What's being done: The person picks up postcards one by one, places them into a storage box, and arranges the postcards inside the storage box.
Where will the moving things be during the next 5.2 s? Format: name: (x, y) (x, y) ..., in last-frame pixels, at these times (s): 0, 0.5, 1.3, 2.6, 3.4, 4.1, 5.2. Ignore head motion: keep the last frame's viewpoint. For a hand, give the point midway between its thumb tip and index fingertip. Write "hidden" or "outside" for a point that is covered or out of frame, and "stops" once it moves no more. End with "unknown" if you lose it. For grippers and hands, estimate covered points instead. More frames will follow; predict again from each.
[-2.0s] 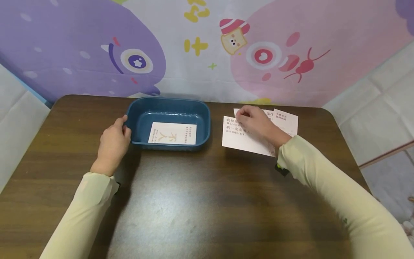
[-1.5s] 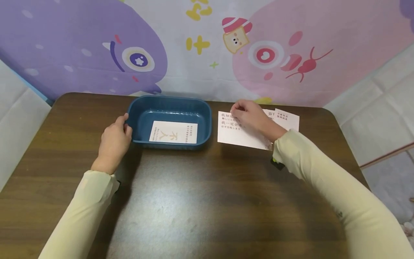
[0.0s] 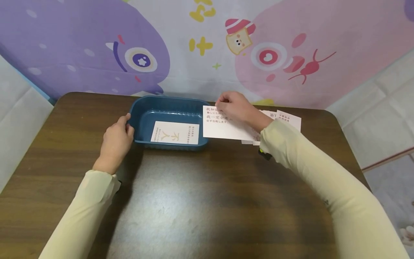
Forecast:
white postcard with long lines of red text: (231, 123) (224, 121) (214, 120) (199, 118) (190, 118) (184, 119) (175, 121)
right hand: (214, 107) (207, 106) (198, 104) (185, 101) (176, 101) (171, 102) (162, 104)

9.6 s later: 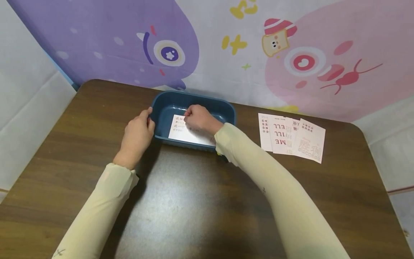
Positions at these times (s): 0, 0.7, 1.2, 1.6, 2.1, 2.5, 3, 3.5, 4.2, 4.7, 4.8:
right hand: (184, 118) (185, 122) (186, 122) (187, 117) (194, 115) (202, 112) (214, 110) (229, 109) (251, 110) (273, 114) (277, 114)

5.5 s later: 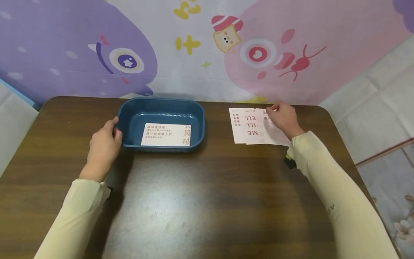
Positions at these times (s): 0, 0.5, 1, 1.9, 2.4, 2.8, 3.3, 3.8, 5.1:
white postcard with two short bold red lines: (279, 131) (279, 131) (279, 131) (282, 128) (282, 128) (281, 127) (281, 126) (281, 126) (269, 128)
right hand: (265, 111) (278, 117) (285, 125) (283, 127) (284, 127) (287, 126) (290, 128) (290, 120) (262, 111)

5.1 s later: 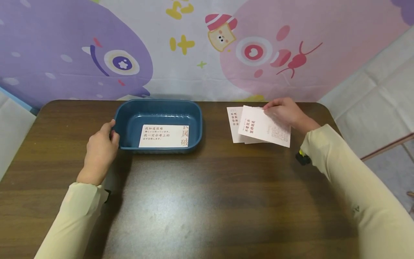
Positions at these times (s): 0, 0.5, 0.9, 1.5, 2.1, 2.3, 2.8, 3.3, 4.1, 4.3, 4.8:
white postcard with two short bold red lines: (266, 127) (258, 129) (254, 127) (246, 124) (240, 125) (238, 125) (231, 123) (224, 123) (210, 125) (205, 124) (197, 122)
right hand: (260, 110) (250, 113) (245, 111) (237, 109) (231, 109) (230, 109) (224, 108) (216, 109) (203, 110) (200, 110) (192, 108)

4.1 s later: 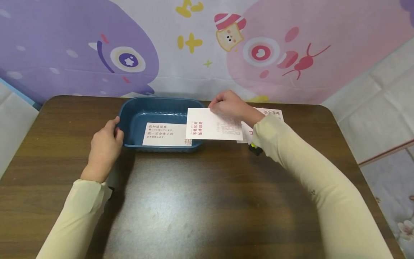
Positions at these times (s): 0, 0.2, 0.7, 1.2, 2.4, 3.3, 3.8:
white postcard with two short bold red lines: (214, 124) (210, 123) (202, 122) (193, 122) (175, 121) (166, 124) (165, 123)
right hand: (208, 110) (205, 109) (197, 107) (187, 107) (172, 106) (163, 109) (161, 109)

